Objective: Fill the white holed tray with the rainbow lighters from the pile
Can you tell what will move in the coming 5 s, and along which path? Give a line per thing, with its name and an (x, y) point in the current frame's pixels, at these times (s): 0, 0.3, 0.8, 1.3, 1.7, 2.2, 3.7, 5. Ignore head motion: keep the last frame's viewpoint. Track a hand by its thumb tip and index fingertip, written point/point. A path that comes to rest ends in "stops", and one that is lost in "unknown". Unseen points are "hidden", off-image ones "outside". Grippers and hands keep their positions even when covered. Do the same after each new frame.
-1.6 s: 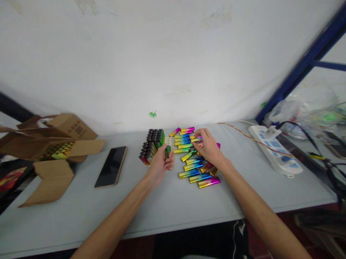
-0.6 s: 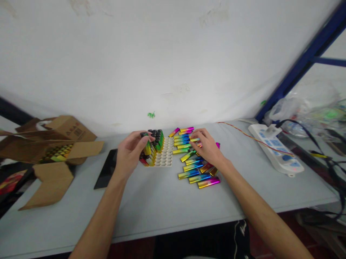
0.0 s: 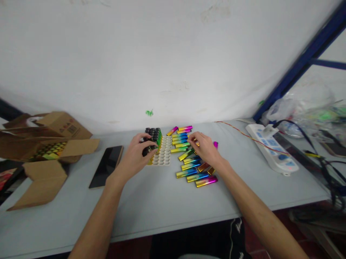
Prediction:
green and gold lighter: (185, 155) (185, 155) (185, 155) (185, 155) (183, 153) (169, 151) (151, 144) (154, 149)
left hand: (157, 149)/(157, 146) (157, 148)/(157, 147) (158, 148)/(160, 142) (188, 157)/(187, 156) (182, 156)/(185, 154) (175, 147)/(174, 151) (150, 135)/(151, 135) (160, 151)/(162, 146)
right hand: (190, 141)/(189, 143) (193, 137)/(197, 133) (196, 134)/(197, 131) (198, 131)/(199, 130) (198, 131)/(198, 130) (193, 137)/(192, 139) (189, 141)/(189, 143) (203, 130)/(203, 131)

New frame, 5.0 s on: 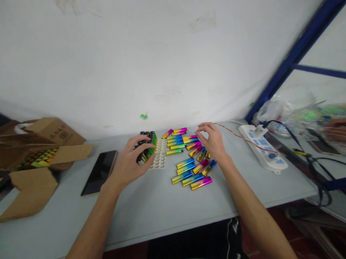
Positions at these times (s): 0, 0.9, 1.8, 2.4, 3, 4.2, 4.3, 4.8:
green and gold lighter: (174, 152) (178, 152) (164, 157) (155, 151) (147, 155) hidden hidden hidden
left hand: (154, 154)/(156, 149) (177, 154)/(179, 152) (165, 151)/(164, 164) (155, 141)/(162, 151) (151, 154)/(150, 150) (169, 152)/(172, 149) (176, 152)/(179, 150) (180, 151)/(183, 148)
right hand: (197, 132)/(197, 132) (195, 133)/(196, 130) (187, 140)/(186, 142) (186, 141)/(186, 143) (184, 145)/(187, 141) (202, 130)/(200, 130) (202, 130)/(201, 131) (199, 132)/(198, 134)

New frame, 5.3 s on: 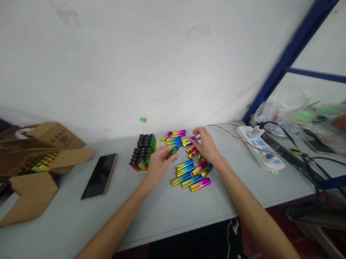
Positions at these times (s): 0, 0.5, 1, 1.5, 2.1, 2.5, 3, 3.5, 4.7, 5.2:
green and gold lighter: (172, 152) (163, 157) (163, 155) (160, 157) (145, 155) (146, 163) (147, 164) hidden hidden hidden
left hand: (179, 155)/(176, 153) (167, 147)/(167, 162) (170, 154)/(164, 163) (166, 147)/(163, 158) (146, 148)/(147, 147) (152, 164)/(152, 161) (153, 166)/(153, 163) (163, 156)/(163, 157) (174, 152)/(177, 147) (178, 150)/(181, 149)
right hand: (192, 139)/(192, 135) (189, 142)/(188, 140) (189, 141)/(187, 140) (187, 142)/(186, 141) (187, 143)/(184, 141) (187, 142)/(185, 141) (187, 142)/(185, 141) (195, 135)/(193, 136) stops

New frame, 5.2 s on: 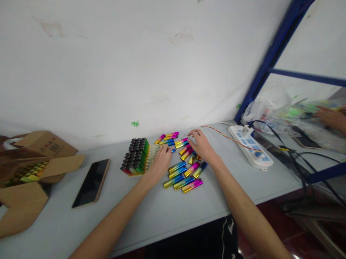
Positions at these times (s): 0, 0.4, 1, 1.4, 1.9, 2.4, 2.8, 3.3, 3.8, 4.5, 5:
blue and gold lighter: (171, 151) (165, 154) (155, 159) (156, 157) (146, 137) (148, 141) stops
right hand: (189, 140)/(187, 137) (187, 140)/(185, 138) (183, 144)/(181, 142) (182, 145)/(180, 143) (162, 165)/(160, 163) (157, 172)/(155, 166) (158, 171)/(156, 165) (160, 169)/(157, 164) (165, 160)/(162, 156) (184, 141)/(182, 139) (184, 141)/(180, 138)

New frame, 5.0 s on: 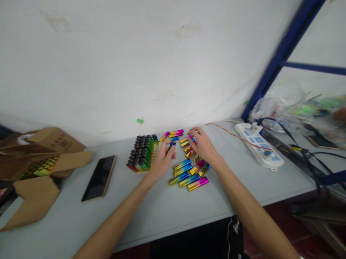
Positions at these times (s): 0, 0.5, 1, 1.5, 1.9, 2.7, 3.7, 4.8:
blue and gold lighter: (170, 146) (162, 159) (164, 157) (151, 139) (153, 140) (154, 141) hidden hidden
blue and gold lighter: (174, 139) (174, 139) (174, 139) (174, 139) (174, 139) (174, 139) hidden (167, 150)
left hand: (176, 146)/(175, 146) (169, 153)/(164, 165) (171, 152)/(169, 164) (157, 132)/(156, 139) (157, 140)/(156, 139) (157, 141)/(159, 138) unknown
right hand: (189, 138)/(185, 136) (186, 140)/(184, 139) (184, 142)/(182, 141) (175, 152)/(173, 151) (175, 153)/(172, 153) (176, 151)/(174, 150) (188, 139)/(186, 139) (185, 141)/(185, 143)

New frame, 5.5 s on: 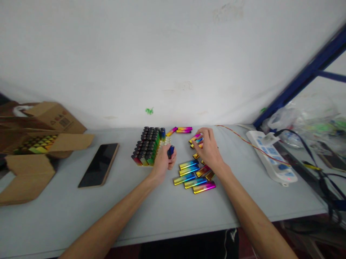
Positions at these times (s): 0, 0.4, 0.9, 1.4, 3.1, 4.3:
blue and gold lighter: (170, 152) (173, 148) (168, 132) (162, 135) hidden hidden
blue and gold lighter: (188, 164) (188, 164) (188, 164) (188, 164) (170, 150) (173, 150)
left hand: (173, 144)/(172, 158) (173, 138)/(176, 147) (172, 132)/(168, 129) (164, 135)/(162, 134) (178, 146)/(173, 156) (175, 140)/(177, 146)
right hand: (195, 141)/(195, 135) (195, 141)/(193, 133) (191, 143)/(189, 144) (192, 142)/(189, 143) (197, 140)/(194, 136) (194, 141)/(192, 140)

